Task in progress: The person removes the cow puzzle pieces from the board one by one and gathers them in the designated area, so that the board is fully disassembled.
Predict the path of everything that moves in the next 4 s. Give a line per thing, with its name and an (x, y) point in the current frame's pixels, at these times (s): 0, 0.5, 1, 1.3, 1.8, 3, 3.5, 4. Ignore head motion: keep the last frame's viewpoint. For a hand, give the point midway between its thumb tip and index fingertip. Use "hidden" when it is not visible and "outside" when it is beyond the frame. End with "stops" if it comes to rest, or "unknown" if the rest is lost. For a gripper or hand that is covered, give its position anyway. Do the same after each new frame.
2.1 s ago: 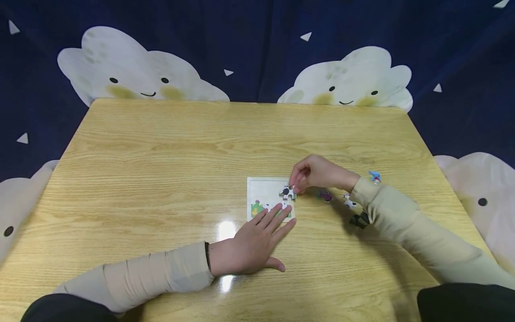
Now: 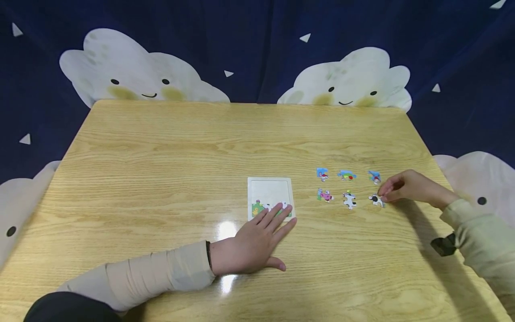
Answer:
right hand: (382, 197) (362, 188) (307, 187) (278, 190) (261, 198) stops

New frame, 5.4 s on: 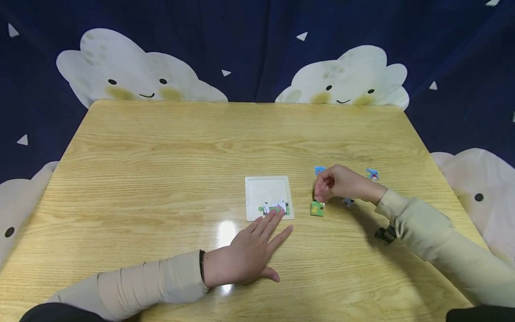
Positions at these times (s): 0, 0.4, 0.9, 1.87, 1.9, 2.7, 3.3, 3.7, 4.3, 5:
green and yellow corner puzzle piece: (318, 208) (324, 215) stops
green edge puzzle piece with cow legs: (268, 208) (268, 208) (268, 208) (269, 208) (269, 208) (268, 210) (269, 207) (294, 200) (342, 212) (348, 220)
right hand: (319, 198) (326, 205) (324, 204) (269, 197) (269, 197) (268, 202) (272, 201) (296, 193) (344, 206) (349, 216)

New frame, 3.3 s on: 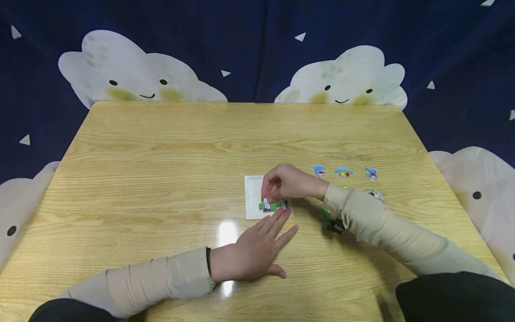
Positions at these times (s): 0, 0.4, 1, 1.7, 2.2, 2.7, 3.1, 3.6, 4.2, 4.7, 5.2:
green edge puzzle piece with cow legs: (268, 206) (293, 199) (341, 210) (347, 218) stops
corner puzzle piece with cow hind legs: (283, 205) (283, 205) (283, 205) (283, 205) (283, 205) (283, 205) (282, 205) (282, 206) (282, 208) (290, 207) (329, 207)
right hand: (271, 200) (295, 192) (342, 204) (348, 214) (345, 212) (310, 198) (286, 194) (284, 196) (285, 201) (293, 200) (332, 199)

